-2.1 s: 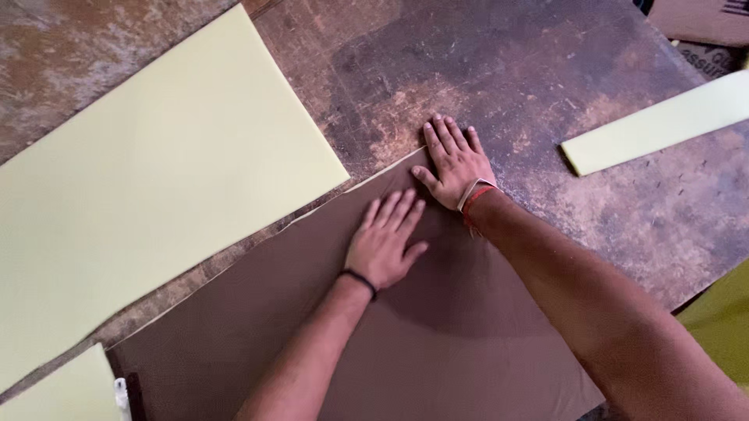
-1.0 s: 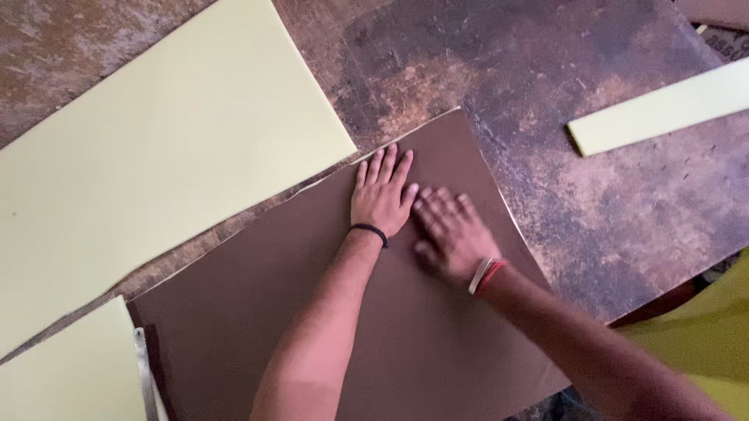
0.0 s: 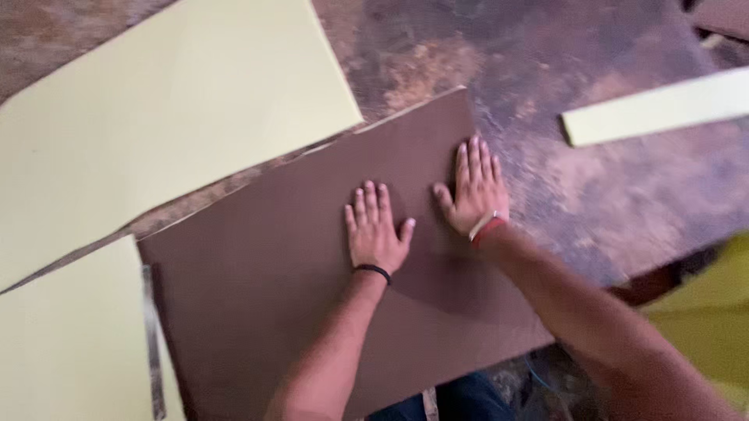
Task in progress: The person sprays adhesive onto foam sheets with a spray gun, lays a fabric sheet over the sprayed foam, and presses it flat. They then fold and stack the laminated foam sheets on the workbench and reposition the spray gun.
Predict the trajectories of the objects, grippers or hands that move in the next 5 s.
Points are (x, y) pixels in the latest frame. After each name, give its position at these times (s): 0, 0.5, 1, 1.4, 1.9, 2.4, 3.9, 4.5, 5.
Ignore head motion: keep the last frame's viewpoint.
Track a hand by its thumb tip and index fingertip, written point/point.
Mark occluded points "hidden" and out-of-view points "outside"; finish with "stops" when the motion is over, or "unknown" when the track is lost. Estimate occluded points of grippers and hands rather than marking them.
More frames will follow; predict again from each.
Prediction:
long yellow foam sheet laminated with brown fabric: (293, 269) (293, 269) (293, 269) (293, 269) (293, 269) (293, 269) (225, 269) (135, 311) (105, 308)
metal ruler: (153, 341) (153, 341) (153, 341) (153, 341) (169, 310) (194, 316) (91, 105) stops
left hand: (410, 218)/(378, 184) (403, 285)/(384, 244) (315, 386)/(298, 353) (247, 386)/(238, 373) (203, 359)/(199, 344) (222, 372)/(221, 354) outside outside outside
right hand: (439, 183)/(468, 143) (503, 296)/(535, 262) (362, 335)/(356, 291) (307, 308)/(293, 278) (220, 348)/(237, 317) (223, 352)/(250, 333) (161, 395)/(170, 360) (0, 414)/(12, 404) outside

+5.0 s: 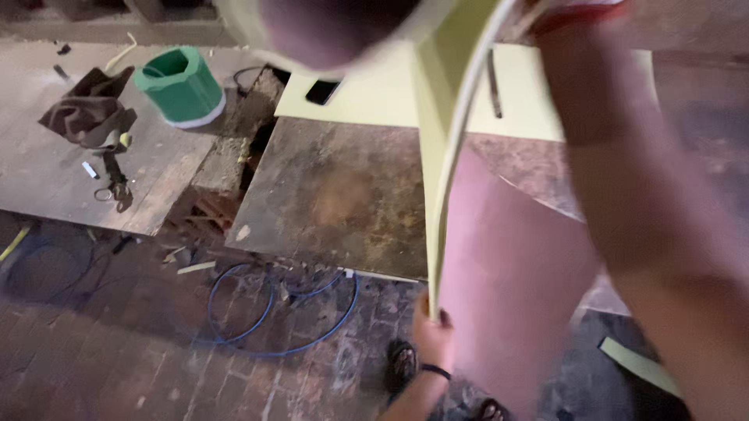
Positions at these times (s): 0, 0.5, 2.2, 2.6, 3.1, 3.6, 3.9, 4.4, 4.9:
long yellow foam sheet laminated with brown fabric: (456, 175) (527, 90) (552, 211) (526, 204) (504, 179) (536, 190) (701, 204) (713, 236) (650, 230)
left hand: (442, 308)/(428, 281) (390, 118)/(407, 104) (588, 206)/(552, 185) (522, 226)/(501, 201) (467, 185)/(451, 159) (465, 207)/(454, 188) (680, 274)/(663, 254) (665, 342)/(648, 295) (702, 244)/(648, 240)

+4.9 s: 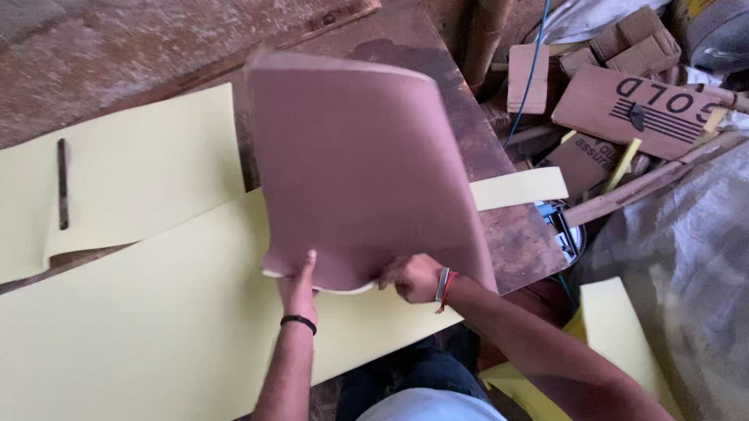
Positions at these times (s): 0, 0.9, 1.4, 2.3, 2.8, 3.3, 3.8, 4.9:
long yellow foam sheet laminated with brown fabric: (304, 246) (279, 281) (286, 274) (224, 299) stops
plain yellow foam sheet: (94, 187) (94, 187) (94, 187) (94, 187) (102, 192) (107, 173) (89, 194) (89, 194)
yellow foam strip: (518, 187) (646, 192) (651, 300) hidden hidden hidden hidden hidden
left hand: (316, 262)/(298, 263) (320, 277)/(317, 270) (405, 288)/(408, 264) (175, 369)/(181, 355) (148, 302)/(115, 285) (170, 290)/(116, 275) (176, 285)/(128, 265) outside
right hand: (404, 275)/(386, 278) (626, 220)/(675, 209) (501, 260)/(493, 234) (305, 268)/(313, 255) (252, 162)/(271, 144) (241, 100)/(257, 92) (226, 267)/(224, 240) outside

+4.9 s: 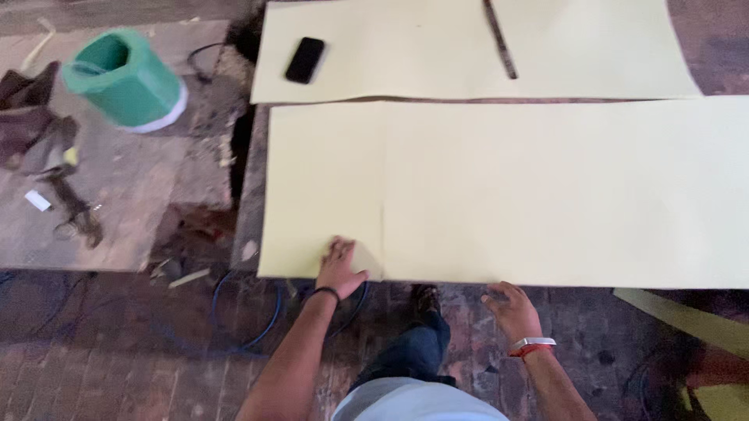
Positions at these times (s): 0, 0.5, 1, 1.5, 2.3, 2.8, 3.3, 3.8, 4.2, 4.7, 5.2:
metal spray gun: hidden hidden hidden hidden hidden (339, 235) (343, 262) (342, 276) (376, 349) (483, 372) (530, 393)
blue air hose: (275, 316) (275, 316) (275, 316) (275, 316) (283, 307) (330, 320) (325, 328) (281, 327) (275, 359) outside outside
left hand: (367, 275)/(352, 242) (333, 338)/(332, 318) (262, 357)/(260, 345) (332, 303)/(327, 285) (339, 326)/(337, 327) (341, 269)/(346, 269) (347, 307)/(350, 309) (342, 343)/(342, 342) outside/(341, 419) outside outside
right hand: (484, 298)/(491, 288) (411, 323)/(418, 308) (334, 327)/(341, 317) (335, 290)/(342, 280) (350, 256)/(356, 252) (338, 304)/(343, 302) (331, 274)/(335, 274) (343, 304)/(346, 296) (363, 398)/(367, 391) outside/(447, 416) outside/(515, 395)

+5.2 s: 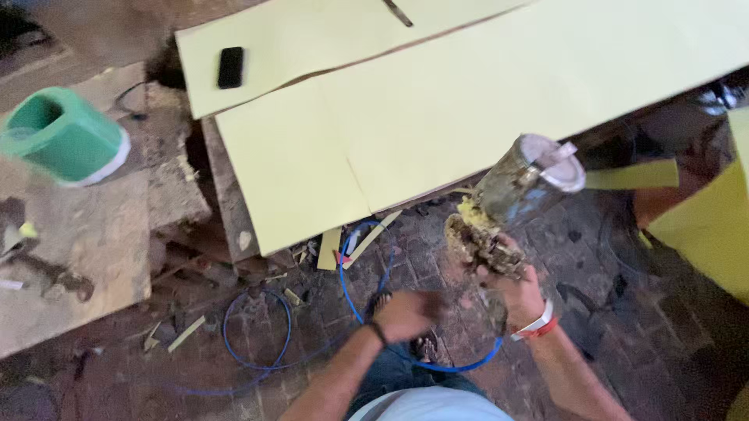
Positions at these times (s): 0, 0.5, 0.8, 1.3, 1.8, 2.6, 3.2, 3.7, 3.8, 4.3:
long yellow foam sheet laminated with brown fabric: (491, 94) (491, 94) (434, 81) (523, 18) (583, 3) outside (551, 8) (525, 26) (522, 26) outside
metal spray gun: (497, 222) (524, 185) (519, 169) (570, 141) (608, 123) (540, 80) (547, 87) (519, 67) (512, 70) (509, 69)
blue air hose: (392, 351) (462, 314) (468, 293) (416, 247) (601, 236) (577, 176) (575, 182) (549, 164) (543, 169) (540, 179)
left hand: (435, 317)/(441, 306) (338, 230)/(352, 232) (326, 224)/(334, 221) (377, 135)/(376, 130) (418, 152)/(418, 149) (414, 197)/(398, 213) (443, 112)/(435, 95) (415, 107)/(403, 91) (416, 106)/(403, 91) (441, 111)/(424, 84)
right hand: (479, 270)/(489, 233) (495, 226)/(516, 198) (494, 211)/(508, 184) (552, 188)/(562, 162) (594, 163)/(603, 137) (545, 112)/(542, 93) (557, 112)/(548, 99) (531, 88)/(519, 80) (521, 87)/(509, 81) (516, 87)/(506, 81)

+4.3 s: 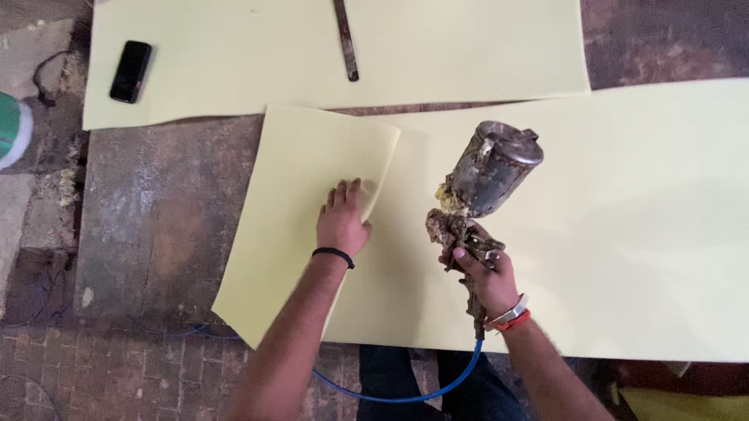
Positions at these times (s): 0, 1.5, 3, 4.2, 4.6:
long yellow foam sheet laminated with brown fabric: (433, 234) (417, 233) (411, 255) (401, 274) (381, 305)
metal spray gun: (470, 210) (467, 165) (466, 221) (452, 268) (435, 314)
blue air hose: (410, 399) (396, 354) (366, 399) outside outside
left hand: (364, 222)/(355, 177) (351, 209)/(356, 185) (336, 278)/(345, 241) (319, 310)/(331, 276) (314, 347)/(319, 310)
right hand: (458, 250)/(464, 220) (444, 200)/(452, 182) (439, 258)/(447, 238) (421, 303)/(436, 278) (412, 351)/(415, 333)

